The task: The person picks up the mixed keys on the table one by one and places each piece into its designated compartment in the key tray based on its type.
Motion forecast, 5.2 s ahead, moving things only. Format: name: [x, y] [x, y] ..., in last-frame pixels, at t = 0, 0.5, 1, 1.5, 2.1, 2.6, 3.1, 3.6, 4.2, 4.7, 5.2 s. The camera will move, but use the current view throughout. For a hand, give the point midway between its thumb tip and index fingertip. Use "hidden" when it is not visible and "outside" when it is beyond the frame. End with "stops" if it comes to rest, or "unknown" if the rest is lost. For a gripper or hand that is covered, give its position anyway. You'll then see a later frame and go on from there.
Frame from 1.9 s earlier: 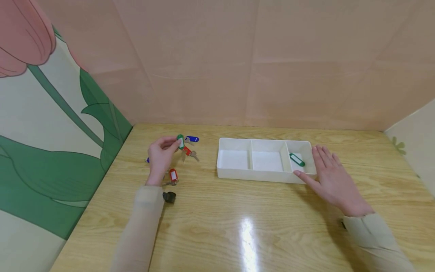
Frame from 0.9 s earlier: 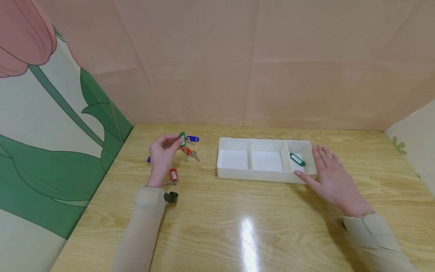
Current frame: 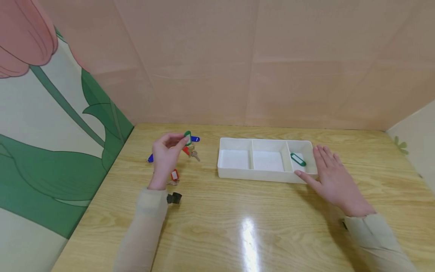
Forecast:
key with green tag: [189, 141] [192, 142] [195, 143] [199, 143] [210, 145] [218, 147] [225, 150] [229, 152] [234, 153] [239, 156] [249, 162]
left hand: [194, 137] [197, 137] [201, 137] [205, 139] [216, 142] [225, 144] [231, 147] [236, 149] [240, 152] [246, 154] [257, 161]

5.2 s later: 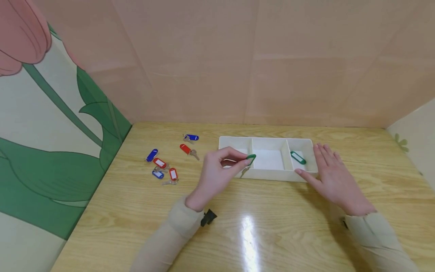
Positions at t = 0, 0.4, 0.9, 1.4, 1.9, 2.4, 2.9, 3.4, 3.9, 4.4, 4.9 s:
key with green tag: [249, 162] [257, 166] [265, 172] [276, 178] [284, 180] [288, 176] [290, 169] [296, 159] [304, 150] [309, 144] [307, 145]
left hand: [257, 161] [265, 166] [273, 172] [284, 179] [292, 181] [296, 176] [299, 165] [306, 156] [313, 147] [317, 141] [316, 141]

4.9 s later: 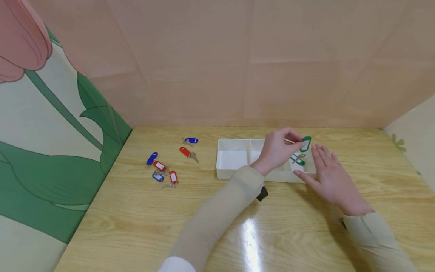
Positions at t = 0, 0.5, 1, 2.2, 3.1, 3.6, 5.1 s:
key with green tag: [304, 147] [297, 159] stops
left hand: [313, 142] [309, 136] [311, 136] [305, 137] [294, 137] [284, 135] [252, 135]

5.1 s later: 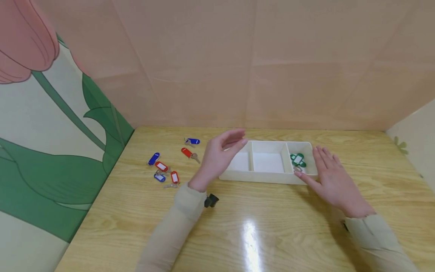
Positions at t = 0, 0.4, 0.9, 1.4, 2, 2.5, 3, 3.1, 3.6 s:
left hand: [253, 136] [244, 136] [225, 137] [213, 139] [203, 144] [192, 148] [186, 153] [186, 155] [182, 161]

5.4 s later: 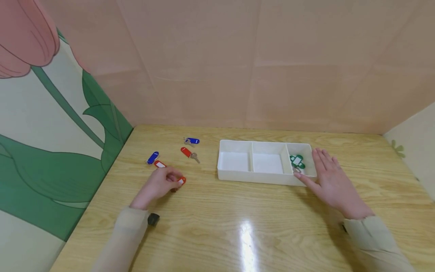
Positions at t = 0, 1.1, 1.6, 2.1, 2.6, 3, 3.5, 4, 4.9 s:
key with red tag: [180, 183] [182, 177] [183, 175] [186, 174] [188, 172] [191, 170] [194, 167] [196, 163] [200, 156]
left hand: [190, 180] [192, 172] [192, 171] [194, 169] [196, 166] [198, 164] [202, 162] [203, 157] [207, 150]

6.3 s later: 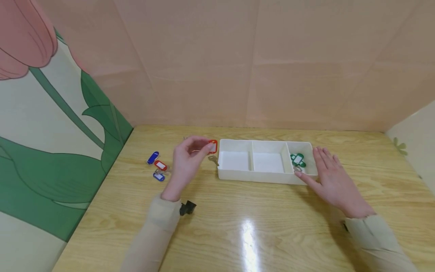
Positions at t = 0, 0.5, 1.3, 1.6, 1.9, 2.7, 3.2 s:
key with red tag: [212, 150] [222, 149] [237, 149] [243, 149] [248, 149] [266, 148] [270, 151]
left hand: [219, 142] [230, 142] [246, 142] [253, 143] [258, 142] [276, 142] [280, 144]

